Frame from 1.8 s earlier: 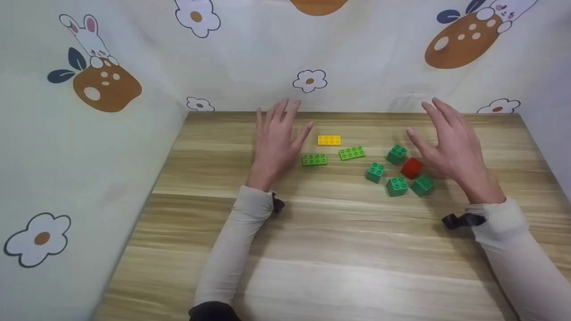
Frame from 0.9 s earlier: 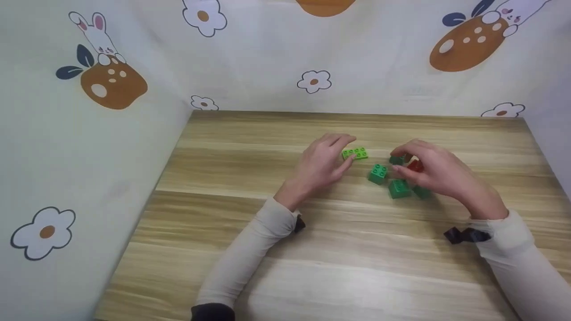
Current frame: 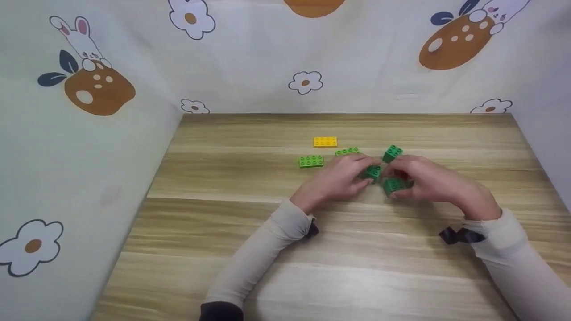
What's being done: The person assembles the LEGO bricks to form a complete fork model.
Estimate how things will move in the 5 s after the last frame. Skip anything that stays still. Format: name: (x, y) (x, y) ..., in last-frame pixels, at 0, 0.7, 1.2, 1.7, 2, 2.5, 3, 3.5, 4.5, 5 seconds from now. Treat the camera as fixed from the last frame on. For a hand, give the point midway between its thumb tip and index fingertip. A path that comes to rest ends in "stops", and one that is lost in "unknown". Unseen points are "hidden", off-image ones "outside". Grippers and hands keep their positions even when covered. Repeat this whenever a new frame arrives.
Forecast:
green square brick: (372, 173) (368, 178) (361, 176) (362, 178) (361, 179) (358, 183) stops
green square brick: (393, 185) (392, 184) (387, 174) (378, 170) (374, 172) (368, 174) (364, 175) stops
left hand: (373, 174) (366, 177) (358, 178) stops
right hand: (384, 189) (386, 187) (379, 176) (370, 173) (367, 175) (362, 179) (359, 180) stops

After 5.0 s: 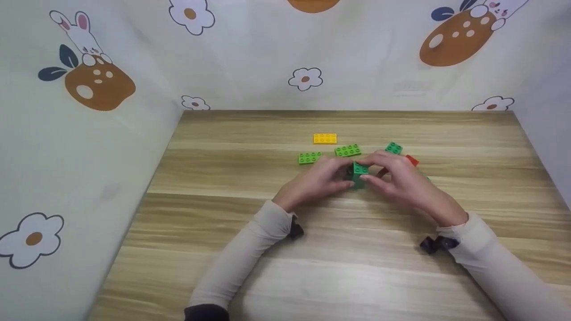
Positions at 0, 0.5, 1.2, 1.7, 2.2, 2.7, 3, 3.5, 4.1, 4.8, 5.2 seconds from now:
green square brick: (358, 181) (358, 181) (359, 181) (358, 180) (344, 162) (314, 140) (307, 139) (299, 141) stops
green square brick: (360, 170) (360, 171) (360, 170) (360, 169) (345, 151) (313, 129) (306, 128) (298, 130) stops
left hand: (356, 177) (358, 178) (356, 177) (354, 177) (338, 163) (309, 139) (301, 137) (293, 138) (287, 141) (292, 155) (300, 162)
right hand: (355, 174) (356, 176) (354, 173) (356, 173) (357, 173) (355, 180) (353, 179) (350, 175) (346, 160) stops

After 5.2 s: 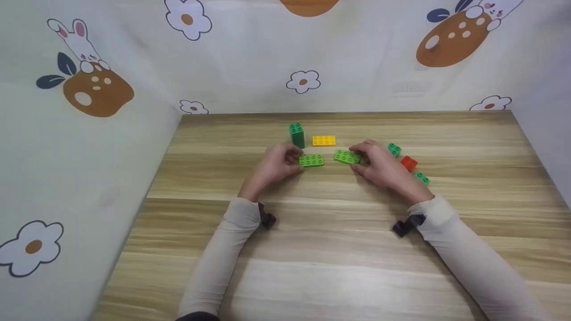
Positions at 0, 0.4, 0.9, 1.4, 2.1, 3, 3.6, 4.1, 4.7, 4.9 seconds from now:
lime green flat plate: (311, 160) (318, 164) (326, 173) (330, 181) stops
lime green flat plate: (347, 158) (346, 162) (351, 171) (359, 181) stops
left hand: (299, 164) (305, 169) (314, 180) (318, 186) stops
right hand: (347, 160) (347, 166) (351, 175) (360, 185) (358, 186) (358, 186) (360, 179) (381, 169) (398, 175) (402, 176)

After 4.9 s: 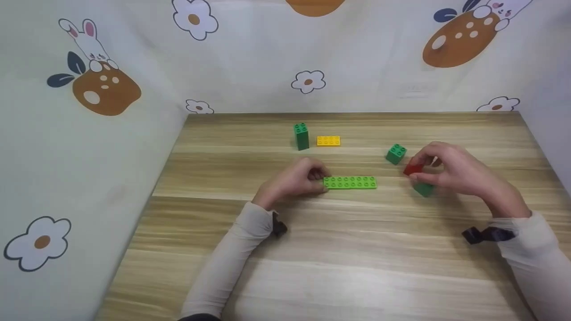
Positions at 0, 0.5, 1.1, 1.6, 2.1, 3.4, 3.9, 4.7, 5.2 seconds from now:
green square brick: (424, 188) (424, 188) (427, 184) (422, 187) (403, 185) (371, 171) (371, 175) stops
right hand: (407, 177) (412, 181) (419, 190) (416, 193) (398, 191) (365, 173) (365, 177) stops

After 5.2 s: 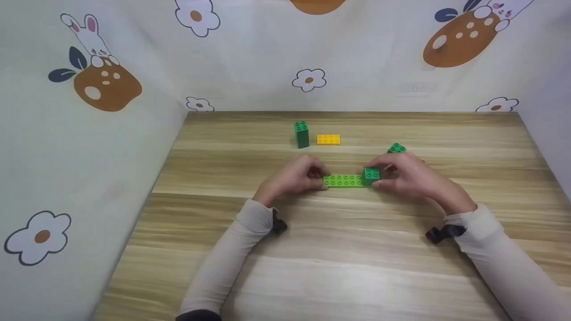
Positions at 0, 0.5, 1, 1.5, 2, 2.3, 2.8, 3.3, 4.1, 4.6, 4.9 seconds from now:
red brick: (414, 163) (414, 163) (414, 163) (414, 163) (414, 163) (414, 163) (414, 163) (414, 165) (415, 164) (407, 166) (399, 165)
right hand: (366, 180) (367, 179) (366, 180) (362, 176) (378, 158) (391, 156) (403, 160) (403, 166) (403, 167) (395, 170) (388, 167)

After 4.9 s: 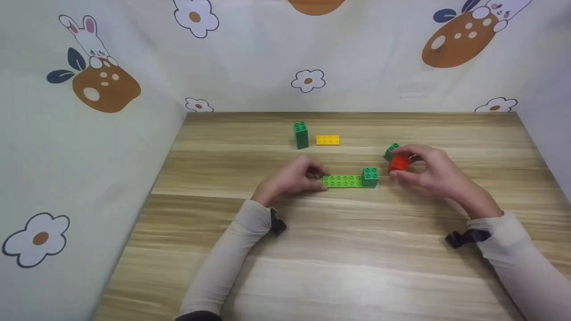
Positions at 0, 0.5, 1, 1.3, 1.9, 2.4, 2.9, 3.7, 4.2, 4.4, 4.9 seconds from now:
red brick: (399, 165) (382, 158) (364, 152) (360, 155) (356, 166) (353, 174) stops
right hand: (388, 168) (372, 162) (355, 155) (351, 159) (347, 169) (344, 177) (342, 179) stops

